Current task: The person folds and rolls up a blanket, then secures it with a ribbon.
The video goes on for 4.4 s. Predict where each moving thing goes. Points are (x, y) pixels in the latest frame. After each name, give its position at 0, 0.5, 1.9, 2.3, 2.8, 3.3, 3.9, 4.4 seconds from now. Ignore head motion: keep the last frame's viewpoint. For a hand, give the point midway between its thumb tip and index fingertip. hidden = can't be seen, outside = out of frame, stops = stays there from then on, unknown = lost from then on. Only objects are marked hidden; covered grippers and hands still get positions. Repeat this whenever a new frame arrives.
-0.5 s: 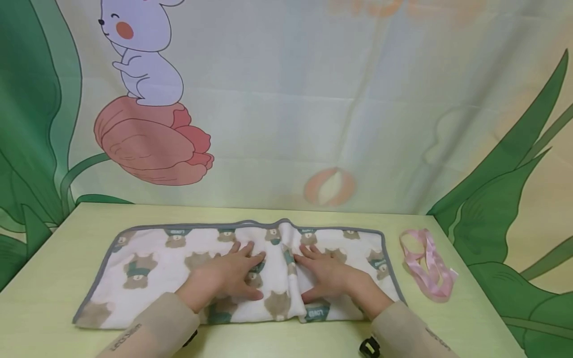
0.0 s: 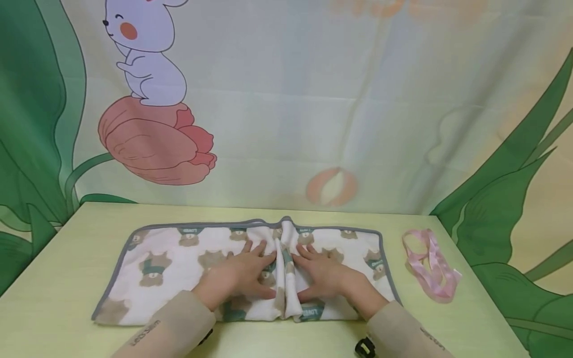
white bear-print blanket: (265, 274) (271, 273) (263, 270) (266, 274) (269, 276) (269, 277) (273, 283) (274, 283)
left hand: (273, 262) (276, 264) (275, 285) (271, 284) (272, 279) (276, 289) (269, 293) (270, 295)
right hand: (286, 263) (286, 262) (280, 239) (286, 243) (291, 248) (285, 247) (297, 261) (286, 256)

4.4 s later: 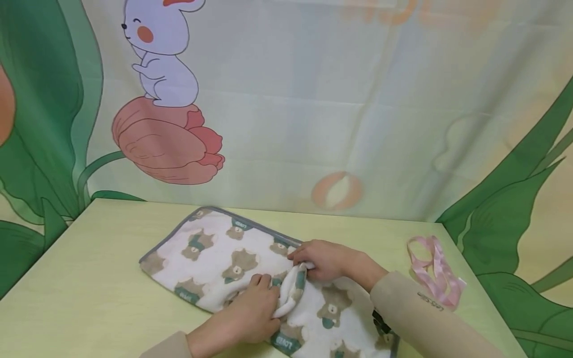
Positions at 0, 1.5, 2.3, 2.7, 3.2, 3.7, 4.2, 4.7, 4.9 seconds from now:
left hand: (273, 296) (260, 272) (261, 263) (253, 266) (246, 268) (245, 264) (239, 265) stops
right hand: (290, 258) (302, 277) (306, 271) (302, 262) (304, 264) (309, 257) (312, 255) (307, 265) (306, 268)

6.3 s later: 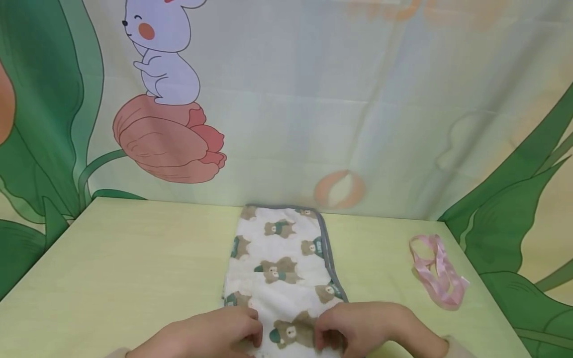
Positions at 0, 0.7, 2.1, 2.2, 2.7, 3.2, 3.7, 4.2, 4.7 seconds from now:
white bear-print blanket: (283, 284) (283, 284) (284, 267) (283, 267) (283, 267) (283, 265) stops
left hand: (255, 333) (262, 337) (256, 237) (254, 235) (254, 249) (248, 223) (242, 211) (233, 205) (227, 264)
right hand: (317, 337) (308, 335) (312, 233) (316, 229) (325, 239) (319, 227) (314, 213) (320, 208) (319, 253)

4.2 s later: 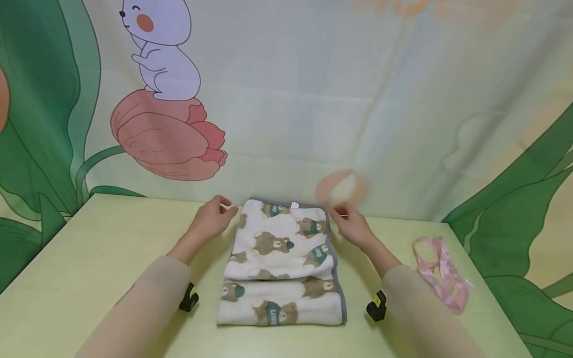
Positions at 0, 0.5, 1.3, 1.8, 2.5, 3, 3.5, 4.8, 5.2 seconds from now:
white bear-print blanket: (282, 263) (282, 263) (283, 268) (282, 275) (282, 276) (282, 275) (282, 275) (287, 279) (287, 274)
left hand: (233, 204) (227, 264) (233, 278) (230, 297) (241, 318) (240, 316) (241, 309) (250, 286) (249, 274)
right hand: (322, 208) (320, 254) (321, 271) (324, 281) (313, 325) (310, 328) (314, 318) (322, 287) (321, 274)

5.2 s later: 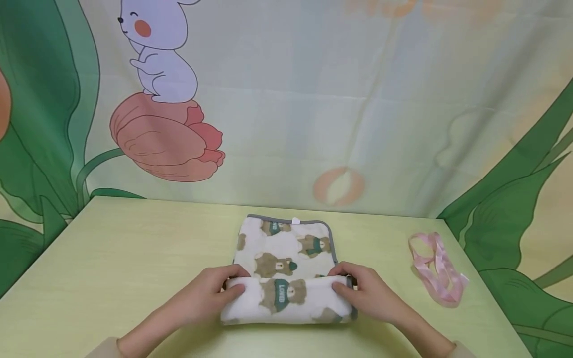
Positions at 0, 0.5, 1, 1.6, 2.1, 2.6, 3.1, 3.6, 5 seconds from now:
left hand: (248, 272) (247, 267) (246, 271) (249, 294) (247, 289) (248, 277) (249, 271) (249, 263) (254, 275)
right hand: (319, 271) (317, 266) (318, 273) (313, 297) (316, 287) (318, 276) (323, 267) (323, 262) (315, 273)

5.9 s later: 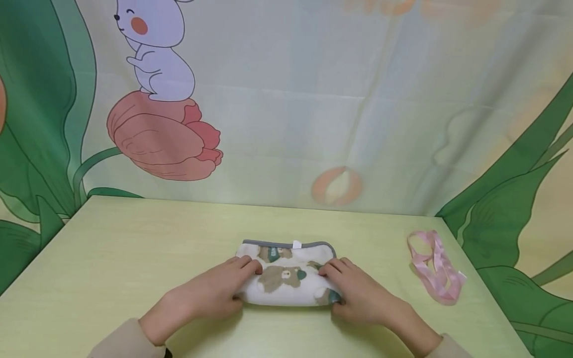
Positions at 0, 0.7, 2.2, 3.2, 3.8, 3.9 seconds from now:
white bear-print blanket: (287, 276) (288, 282) (288, 276) (288, 281) (286, 290) (285, 292)
left hand: (247, 273) (249, 264) (258, 262) (259, 270) (261, 279) (260, 280)
right hand: (318, 276) (323, 259) (304, 261) (305, 256) stops

